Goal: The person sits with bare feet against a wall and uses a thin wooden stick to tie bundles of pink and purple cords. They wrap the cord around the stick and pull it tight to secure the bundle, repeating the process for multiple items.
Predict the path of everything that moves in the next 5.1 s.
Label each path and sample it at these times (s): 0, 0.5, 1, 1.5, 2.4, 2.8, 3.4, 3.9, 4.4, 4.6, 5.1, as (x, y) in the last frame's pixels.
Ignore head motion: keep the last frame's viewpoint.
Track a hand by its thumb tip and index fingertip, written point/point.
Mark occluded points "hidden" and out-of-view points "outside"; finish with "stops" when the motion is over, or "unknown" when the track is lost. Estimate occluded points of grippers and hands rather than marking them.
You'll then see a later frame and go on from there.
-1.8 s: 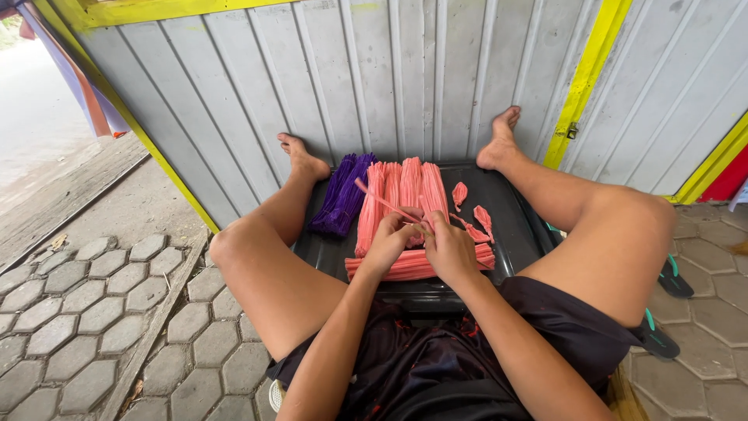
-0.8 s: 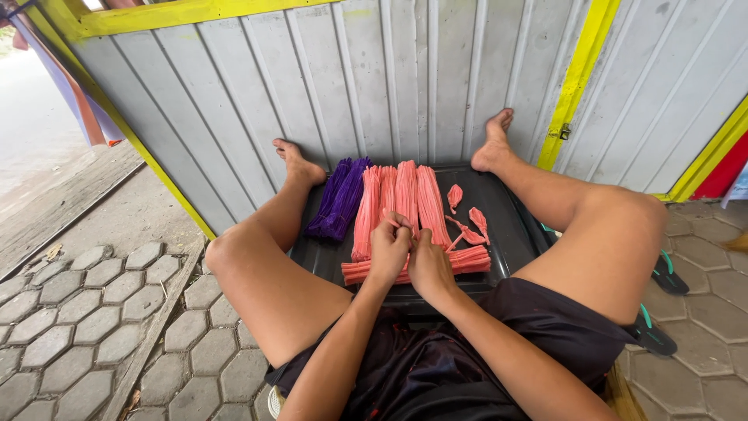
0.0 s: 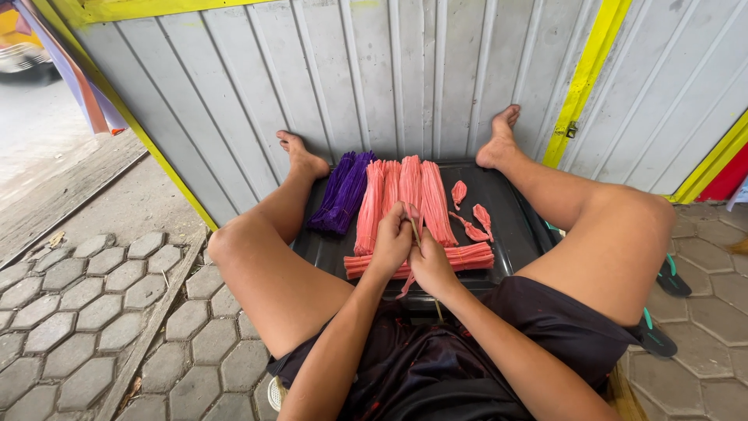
thin wooden stick: (417, 237) (431, 285) (424, 245) (419, 242) (416, 235) (416, 234) (435, 230) (452, 227) (450, 227) (446, 225) (429, 217)
single pink cord: (413, 225) (422, 232) (406, 230) (399, 234) (408, 222) (410, 221) (394, 277) (410, 264) (416, 275) (416, 282) (420, 272)
left hand: (406, 225)/(419, 217) (410, 227)/(420, 222) (385, 201)/(389, 189) (371, 206)/(385, 195) (397, 197)/(409, 195) (402, 201)/(416, 199) (378, 193)/(388, 200) (419, 218)/(428, 228) (421, 225)/(435, 226) (423, 228)/(429, 233) (411, 214)/(421, 220)
right hand: (410, 247)/(407, 245) (411, 255)/(405, 243) (412, 240)/(411, 243) (408, 244)/(408, 245) (410, 237)/(422, 246) (411, 239)/(420, 246) (413, 230)/(426, 205) (428, 223)/(426, 216) (428, 222)/(427, 219) (430, 220)/(428, 219) (440, 215)/(435, 226)

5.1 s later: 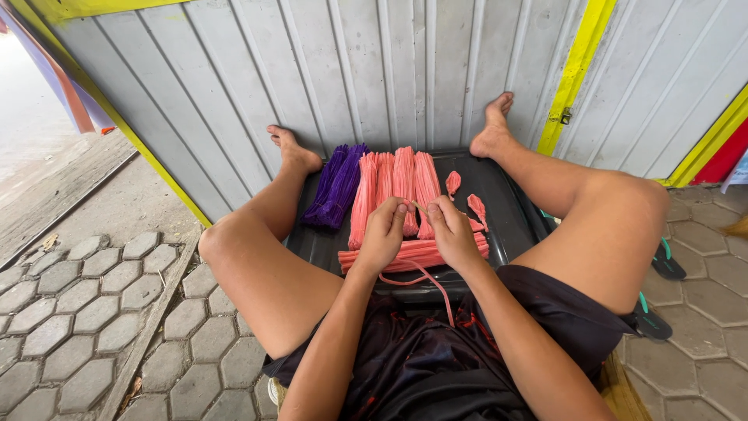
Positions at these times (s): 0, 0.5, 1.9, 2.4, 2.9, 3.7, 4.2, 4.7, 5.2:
thin wooden stick: (421, 208) (420, 208) (419, 207) (405, 220) (403, 231) (389, 240) (402, 239) (401, 238) (382, 259)
single pink cord: (414, 264) (414, 264) (416, 271) (411, 273) (408, 277) (390, 260) (340, 224) (329, 229) (326, 239)
left hand: (403, 206)/(414, 211) (408, 208)/(418, 212) (408, 209)/(419, 216) (401, 212)/(412, 217) (400, 217)/(407, 226) (359, 187)/(371, 190) (255, 192)/(259, 190) (240, 201)/(243, 202) (248, 203)/(248, 200)
right hand: (432, 206)/(428, 218) (427, 207)/(424, 217) (421, 203)/(411, 203) (414, 217)/(402, 207) (408, 226)/(398, 221) (382, 242)/(381, 255) (387, 234)/(387, 253) (381, 242)/(396, 264) (365, 255)/(371, 282)

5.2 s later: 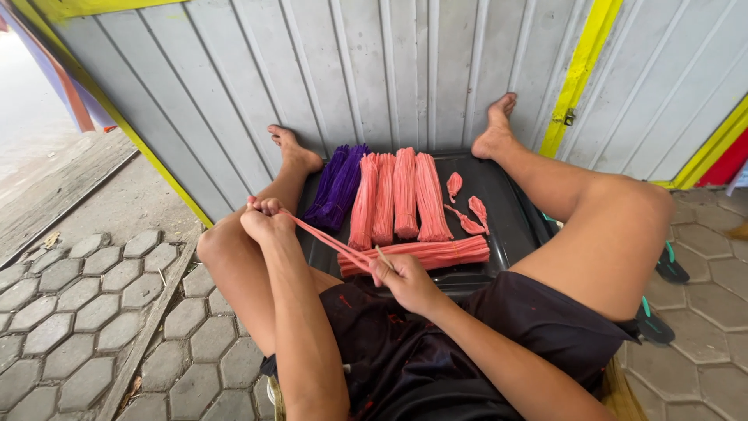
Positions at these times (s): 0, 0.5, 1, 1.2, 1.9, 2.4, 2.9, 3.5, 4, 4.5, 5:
thin wooden stick: (388, 263) (418, 238) (451, 271) (453, 224) (447, 231) (478, 232) (462, 234) (453, 246) (467, 237) (410, 249) (394, 276)
single pink cord: (331, 242) (403, 240) (415, 234) (411, 222) (415, 232) (400, 237) (377, 226) (372, 226) (375, 226) (431, 312) (357, 254)
left hand: (252, 204)/(252, 202) (395, 232)/(408, 233) (407, 220)/(416, 230) (396, 214)/(409, 224) (406, 218)/(415, 228) (321, 199)/(329, 202) (276, 216)/(282, 219) (267, 214)/(275, 215) (281, 205)/(290, 204) (374, 199)/(385, 205) (298, 204)/(302, 205)
right hand: (371, 259)/(376, 286) (408, 241)/(411, 260) (423, 212)/(425, 247) (421, 221)/(418, 224) (415, 229)/(414, 223) (464, 210)/(460, 211) (440, 221)/(438, 220) (435, 222)/(432, 220) (449, 212)/(443, 212) (396, 247)/(394, 262) (382, 277)/(386, 292)

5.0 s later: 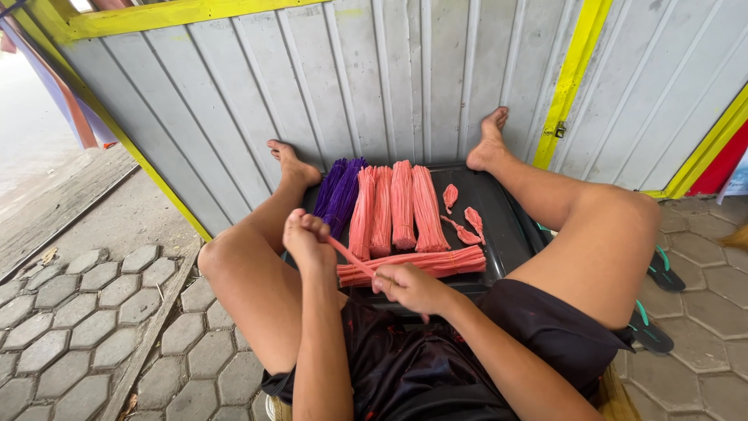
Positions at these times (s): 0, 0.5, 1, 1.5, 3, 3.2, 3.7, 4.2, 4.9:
thin wooden stick: (388, 280) (401, 261) (412, 258) (423, 244) (451, 231) (446, 236) (437, 249) (444, 239) (456, 233)
single pink cord: (353, 260) (338, 250) (336, 249) hidden (416, 236) (419, 240) (415, 247) (421, 242) (422, 248)
left hand: (295, 212)/(299, 213) (243, 231)/(248, 230) (226, 227)/(234, 224) (400, 228)/(408, 237) (417, 229)/(422, 243) (419, 235)/(424, 248) (412, 247)/(414, 262) (422, 240)/(425, 251) (419, 248)/(423, 263)
right hand: (377, 281)/(381, 295) (388, 259)/(395, 280) (396, 263)/(403, 280) (414, 253)/(418, 265) (423, 238)/(423, 232) (421, 243)/(418, 238) (417, 250)/(414, 249) (426, 242)/(424, 238) (422, 247)/(417, 241)

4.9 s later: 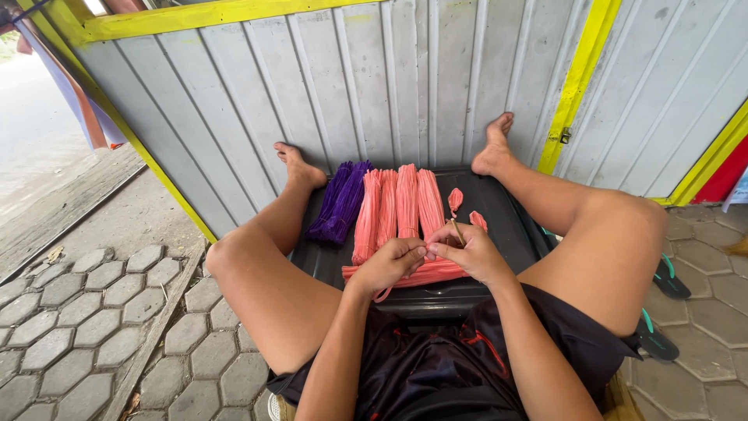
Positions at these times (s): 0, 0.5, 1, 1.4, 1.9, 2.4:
thin wooden stick: (460, 236) (443, 246) (404, 248) (406, 253) (422, 264) (417, 231)
single pink cord: (425, 250) (417, 250) (379, 227) (385, 231) (419, 259) (461, 287)
left hand: (422, 250)/(427, 265) (416, 251)/(414, 269) (362, 202)/(373, 208) (367, 202)/(380, 208) (414, 238)/(424, 251) (469, 284)/(459, 297)
right hand: (426, 249)/(421, 243) (419, 251)/(417, 248) (401, 244)/(400, 266) (409, 256)/(400, 262) (410, 246)/(413, 250) (410, 227)/(406, 250)

